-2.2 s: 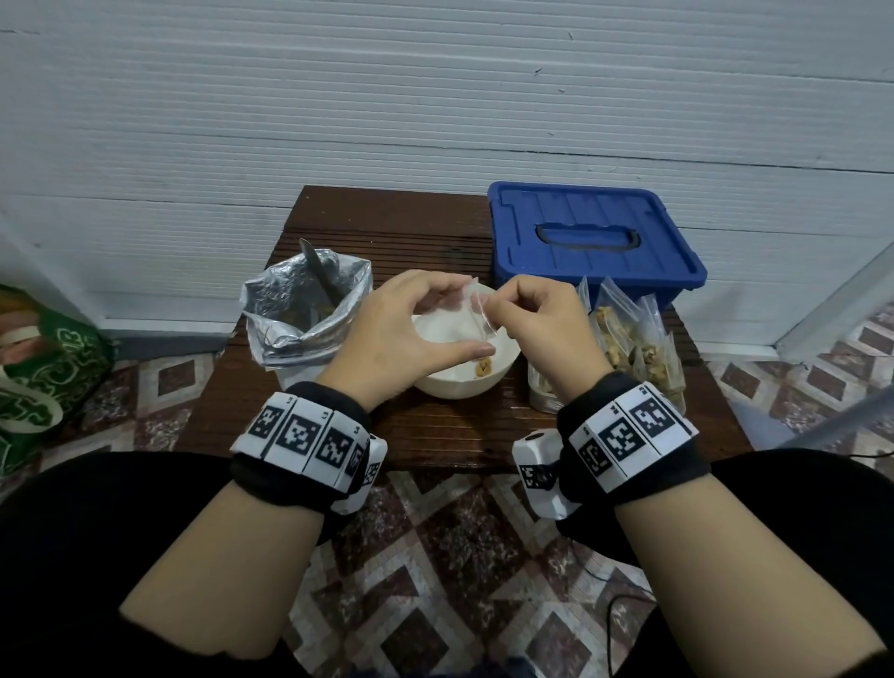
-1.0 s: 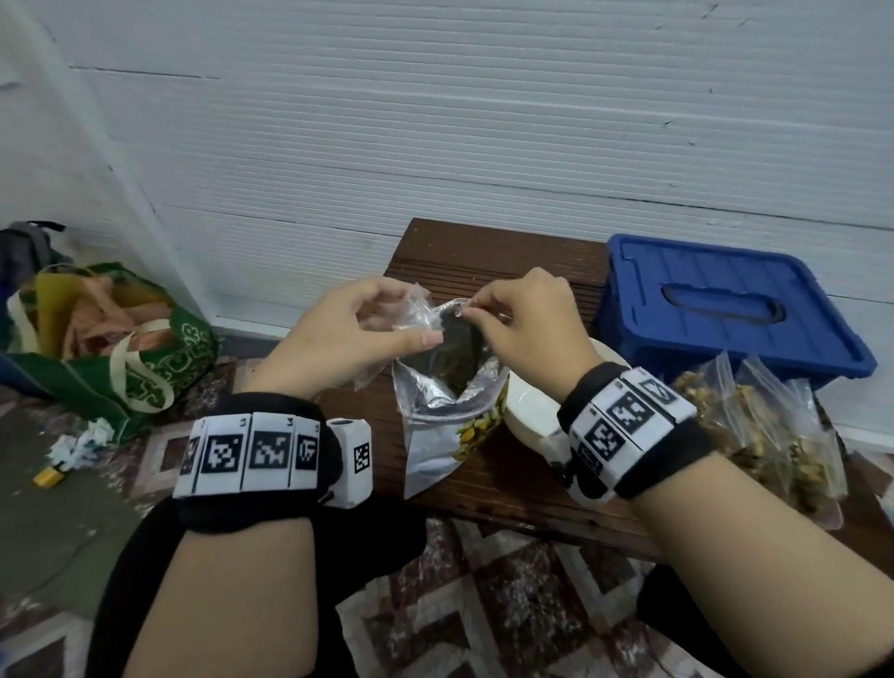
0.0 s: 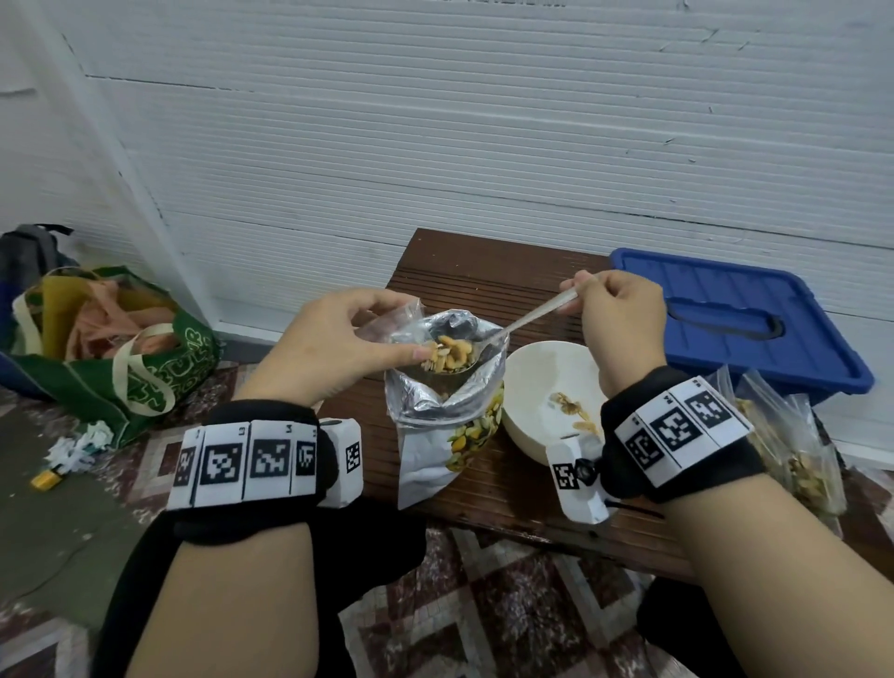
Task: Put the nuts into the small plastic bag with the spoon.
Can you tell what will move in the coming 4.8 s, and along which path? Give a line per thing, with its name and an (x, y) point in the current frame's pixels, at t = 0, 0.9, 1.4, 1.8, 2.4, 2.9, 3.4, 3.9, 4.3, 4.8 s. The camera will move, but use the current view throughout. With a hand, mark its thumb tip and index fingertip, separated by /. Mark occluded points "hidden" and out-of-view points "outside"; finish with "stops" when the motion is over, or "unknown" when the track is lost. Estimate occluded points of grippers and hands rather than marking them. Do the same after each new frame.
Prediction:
small clear zip bag: (391, 327) (422, 321) (401, 315) (401, 316) (398, 317) (412, 331) (415, 315) (407, 314) (406, 315) (399, 315)
metal spoon: (510, 327) (481, 270) (512, 306) (506, 318) (500, 333) (514, 291) (494, 263) (489, 327) (500, 325) (511, 323)
left hand: (433, 356)/(421, 302) (467, 341)/(448, 313) (443, 326)/(417, 304) (447, 339)/(433, 311) (438, 339)/(426, 311) (454, 361)/(444, 318) (454, 335)/(430, 310) (444, 329)/(421, 309) (448, 327)/(424, 307) (439, 329)/(418, 308)
right hand: (585, 279)/(561, 310) (543, 212)/(516, 233) (580, 236)/(556, 248) (469, 335)/(465, 355) (561, 277)/(540, 307) (588, 231)/(560, 258) (572, 198)/(544, 206) (515, 272)/(495, 285) (468, 333)/(461, 348) (583, 262)/(554, 285)

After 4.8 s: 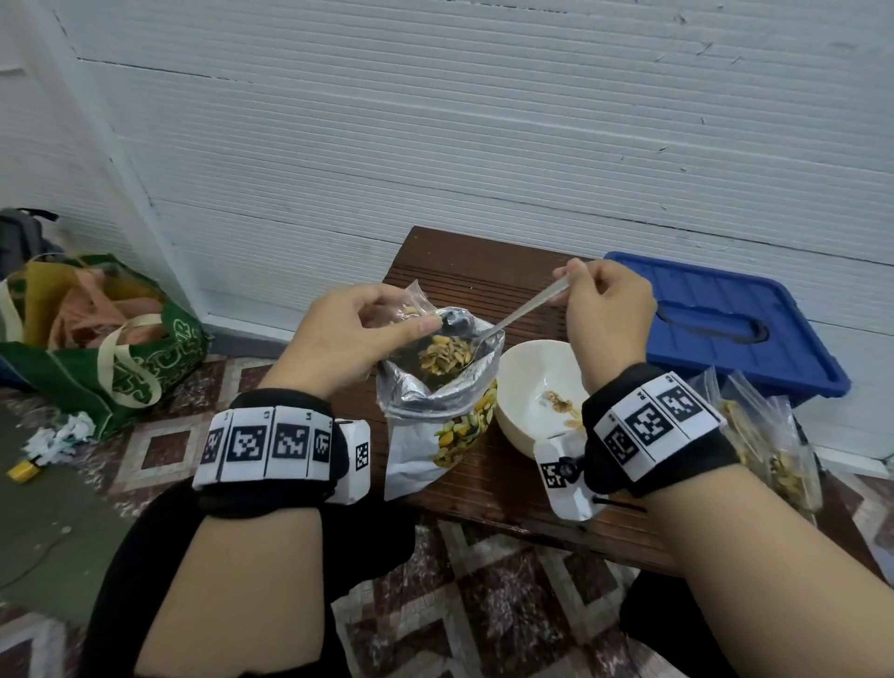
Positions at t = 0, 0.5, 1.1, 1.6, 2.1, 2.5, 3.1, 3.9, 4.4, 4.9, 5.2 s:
small clear zip bag: (400, 309) (404, 325) (421, 322) (410, 303) (428, 277) (473, 287) (606, 361) (674, 411) (831, 425) (779, 466) (774, 464)
metal spoon: (508, 320) (520, 287) (490, 274) (545, 261) (507, 305) (481, 336) stops
left hand: (439, 324)/(418, 303) (445, 345)/(433, 311) (462, 343)/(444, 305) (444, 318)/(428, 303) (452, 277)/(452, 267) (490, 290)/(497, 281) (629, 372)/(632, 313) (686, 440)/(677, 397) (634, 413)/(623, 380) (624, 418)/(617, 390) (611, 405)/(604, 381)
right hand: (579, 262)/(551, 284) (603, 223)/(574, 245) (559, 207)/(532, 222) (638, 206)/(606, 211) (475, 325)/(471, 335) (520, 303)/(508, 312) (645, 327)/(632, 351) (687, 390)/(694, 413) (870, 383)/(869, 415) (790, 421)/(798, 466) (771, 415)/(788, 463)

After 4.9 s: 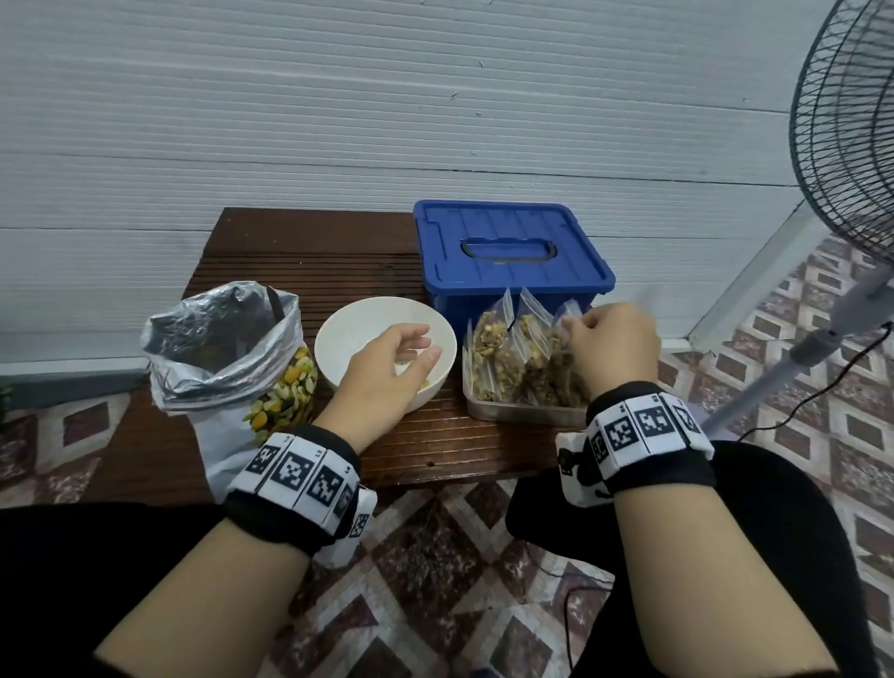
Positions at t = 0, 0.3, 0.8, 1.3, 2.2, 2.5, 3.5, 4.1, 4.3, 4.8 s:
small clear zip bag: (567, 356) (564, 355) (572, 337) stops
small clear zip bag: hidden hidden hidden hidden hidden (381, 368) (391, 306) (390, 333) (392, 333) (402, 329)
left hand: (435, 350)/(430, 327) (422, 342)/(417, 321) (411, 336)/(407, 316) (378, 342)/(377, 314) (329, 279)/(331, 246) (329, 280)/(331, 249) (404, 317)/(371, 258) (391, 320)/(376, 292) (393, 316)/(374, 288) (420, 352)/(399, 292)
right hand: (569, 316)/(579, 352) (555, 315)/(574, 352) (584, 281)/(585, 335) (439, 303)/(433, 304) (377, 391)/(374, 361) (378, 389)/(369, 350) (396, 308)/(397, 321) (400, 290)/(408, 316) (383, 311)/(394, 328) (409, 317)/(421, 333)

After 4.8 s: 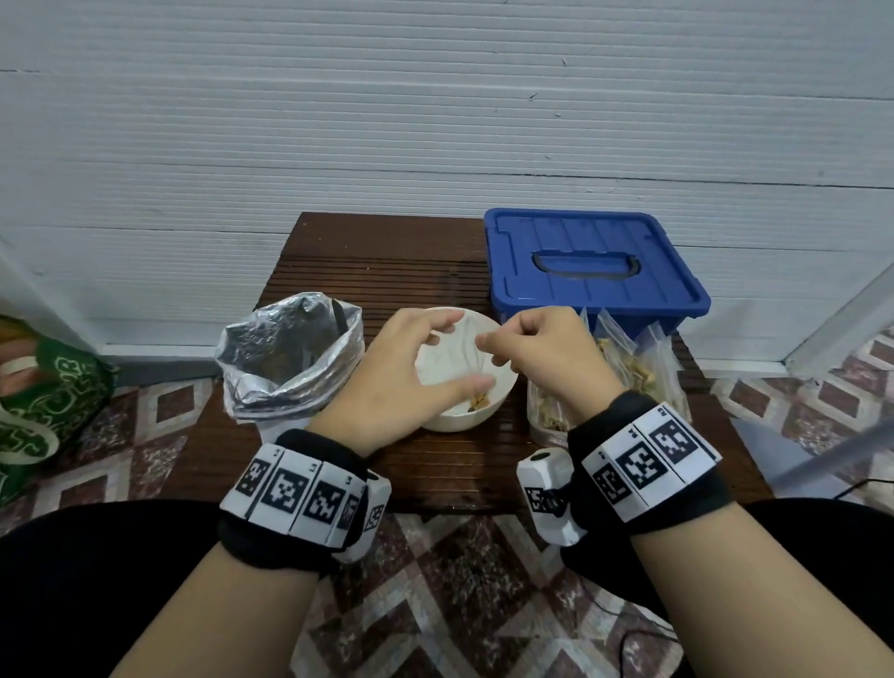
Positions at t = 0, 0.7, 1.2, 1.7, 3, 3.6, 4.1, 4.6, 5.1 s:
small clear zip bag: (468, 352) (437, 353) (442, 349) (338, 276) (187, 332) (240, 334) (219, 303) (213, 315) (211, 317)
metal spoon: (339, 317) (339, 317) (339, 317) hidden (364, 306) (350, 273) (324, 202) (326, 323) (344, 319)
left hand: (486, 379)/(467, 313) (485, 375)/(462, 320) (476, 373)/(460, 323) (387, 303)/(350, 234) (241, 351)/(213, 288) (282, 362)/(269, 308) (265, 318)/(243, 300) (255, 334)/(248, 302) (261, 338)/(255, 305)
right hand: (476, 340)/(487, 357) (443, 343)/(458, 363) (451, 334)/(464, 353) (441, 257)/(427, 282) (409, 242)/(396, 275) (383, 195)/(389, 225) (352, 119)/(339, 126) (302, 295)/(305, 310) (318, 322)/(343, 340)

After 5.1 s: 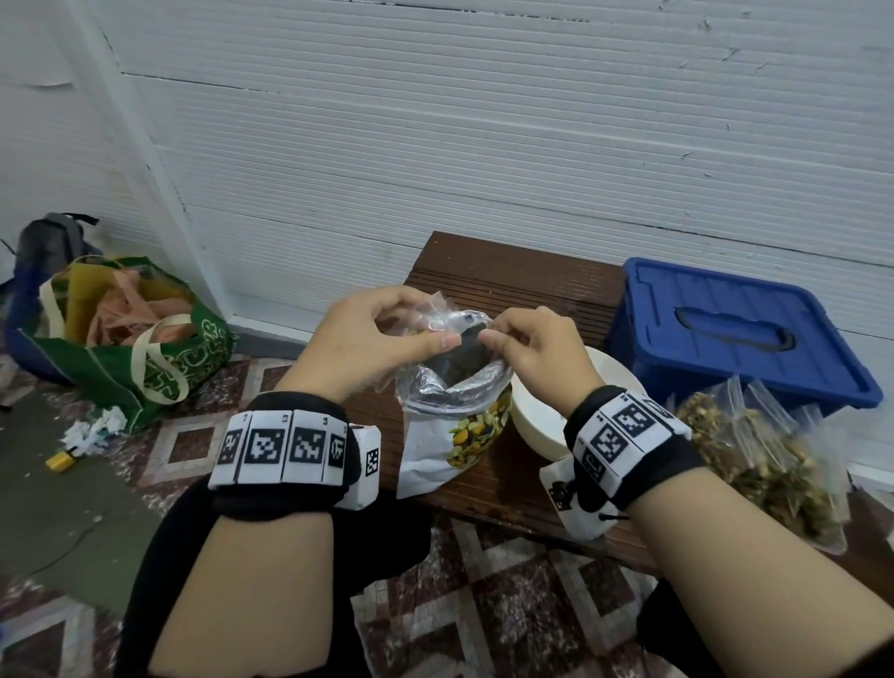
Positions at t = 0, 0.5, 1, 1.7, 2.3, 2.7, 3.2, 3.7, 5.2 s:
small clear zip bag: (418, 317) (412, 312) (417, 330) (426, 313) (420, 317) (418, 318) (412, 321) (413, 327) (435, 280)
metal spoon: (494, 338) (502, 338) (529, 293) (514, 253) (513, 290) (512, 311) (511, 333) (532, 288) (586, 234)
left hand: (462, 344)/(445, 313) (450, 336)/(429, 301) (453, 356)/(436, 316) (467, 331)/(442, 312) (456, 333)/(436, 316) (454, 339)/(437, 319) (448, 340)/(433, 317) (451, 353)/(438, 325) (465, 293)/(452, 269)
right hand: (481, 337)/(497, 358) (559, 286)/(546, 311) (603, 238)/(594, 261) (585, 188)/(571, 203) (480, 323)/(481, 338) (483, 330)/(495, 354) (579, 279)/(563, 307) (608, 231)/(606, 258) (697, 187)/(679, 205)

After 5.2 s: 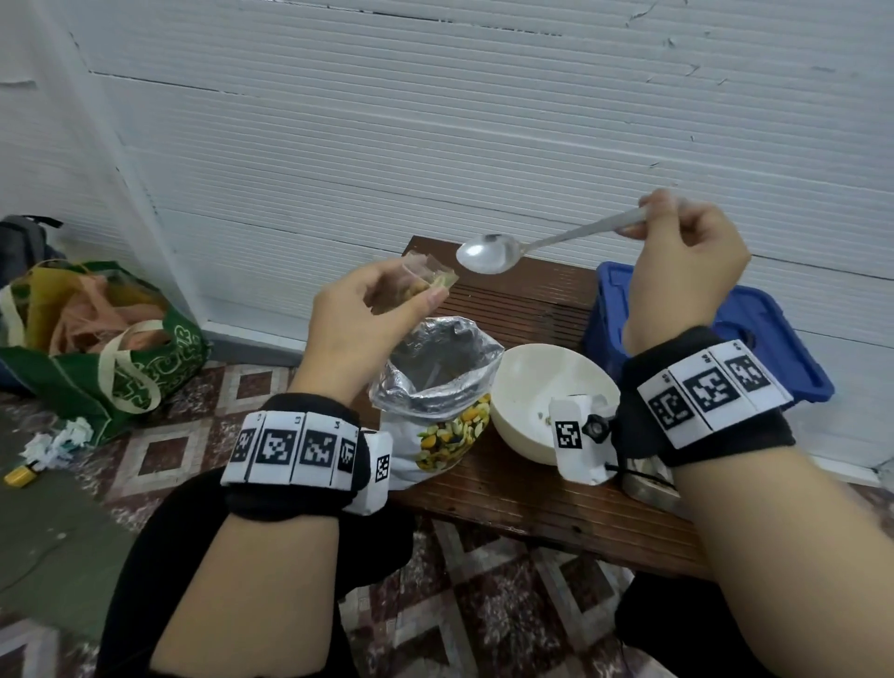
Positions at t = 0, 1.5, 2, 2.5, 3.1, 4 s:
small clear zip bag: (415, 282) (608, 407) (682, 417) (753, 452) (753, 481) (749, 487)
metal spoon: (559, 238) (610, 443) stops
left hand: (444, 295)/(432, 272) (630, 418)/(623, 371) (674, 459)/(676, 400) (754, 498)/(731, 437) (759, 508)/(735, 460) (751, 492)/(729, 458)
right hand: (661, 194)/(645, 211) (646, 385)/(633, 409) (710, 372)/(698, 399) (764, 439)/(777, 442) (769, 474)/(778, 473) (755, 478)/(773, 473)

